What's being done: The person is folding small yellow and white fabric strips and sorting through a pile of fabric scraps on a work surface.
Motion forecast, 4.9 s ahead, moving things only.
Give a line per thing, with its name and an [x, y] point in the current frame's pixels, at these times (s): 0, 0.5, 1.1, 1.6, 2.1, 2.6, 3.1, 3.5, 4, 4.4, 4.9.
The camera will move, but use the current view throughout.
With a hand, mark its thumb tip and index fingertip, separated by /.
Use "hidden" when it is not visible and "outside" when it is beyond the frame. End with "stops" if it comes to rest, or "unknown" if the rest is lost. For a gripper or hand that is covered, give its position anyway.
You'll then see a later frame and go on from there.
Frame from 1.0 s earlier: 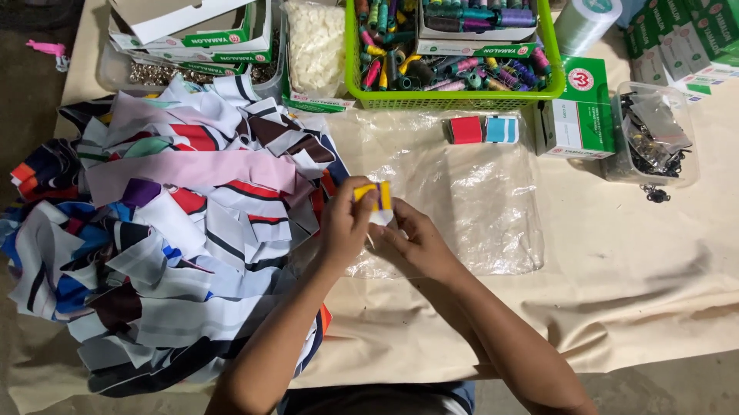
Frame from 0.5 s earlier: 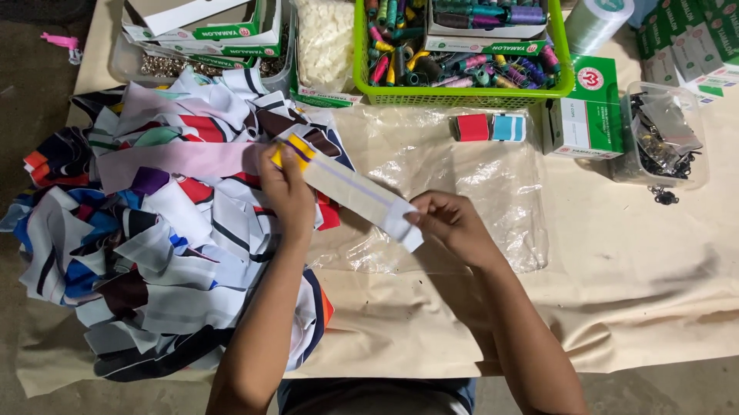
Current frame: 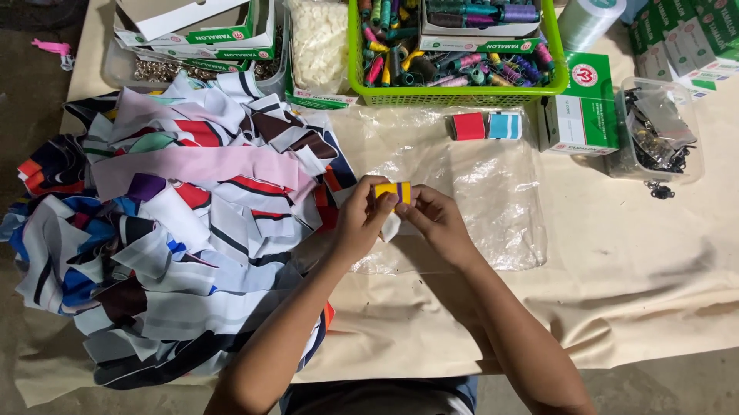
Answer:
yellow and white fabric strip with purple stripe: [393, 197] [401, 191] [405, 200] [398, 190] [406, 199] [396, 199] [302, 151] [398, 199] [395, 188] [402, 196] [400, 198]
left hand: [394, 197]/[390, 188] [393, 194]/[392, 186] [396, 204]/[397, 197] [394, 193]/[392, 189] [389, 193]/[401, 185] [392, 196]/[391, 183] [295, 155]/[291, 147] [390, 198]/[391, 184] [394, 193]/[389, 189] [384, 196]/[394, 182] [397, 199]/[400, 193]
right hand: [397, 206]/[392, 198] [408, 195]/[399, 186] [413, 196]/[413, 183] [405, 195]/[398, 188] [434, 186]/[412, 180] [407, 196]/[405, 179] [390, 215]/[386, 213] [396, 207]/[393, 186] [401, 194]/[396, 186] [424, 192]/[405, 184] [408, 195]/[408, 178]

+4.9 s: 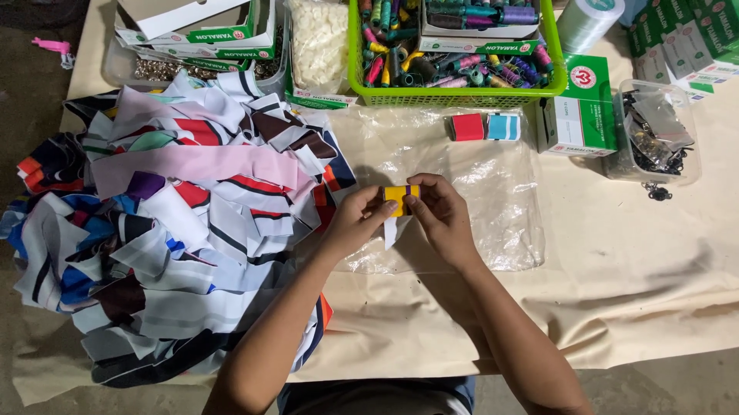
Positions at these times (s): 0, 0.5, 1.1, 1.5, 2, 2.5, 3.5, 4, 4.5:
yellow and white fabric strip with purple stripe: [400, 201] [392, 194] [401, 196] [400, 199] [391, 199] [400, 203] [451, 145] [474, 124] [478, 125]
left hand: [397, 202]/[400, 195] [386, 194]/[389, 186] [397, 199]/[399, 188] [393, 202]/[393, 192] [386, 193]/[384, 187] [398, 201]/[395, 189] [442, 144]/[435, 145] [467, 119]/[461, 129] [458, 136]/[473, 123]
right hand: [407, 198]/[408, 181] [405, 202]/[397, 191] [407, 198]/[411, 183] [400, 203]/[400, 194] [397, 209]/[393, 206] [406, 207]/[402, 199] [391, 232]/[384, 231] [388, 248]/[395, 249] [393, 248]/[400, 245]

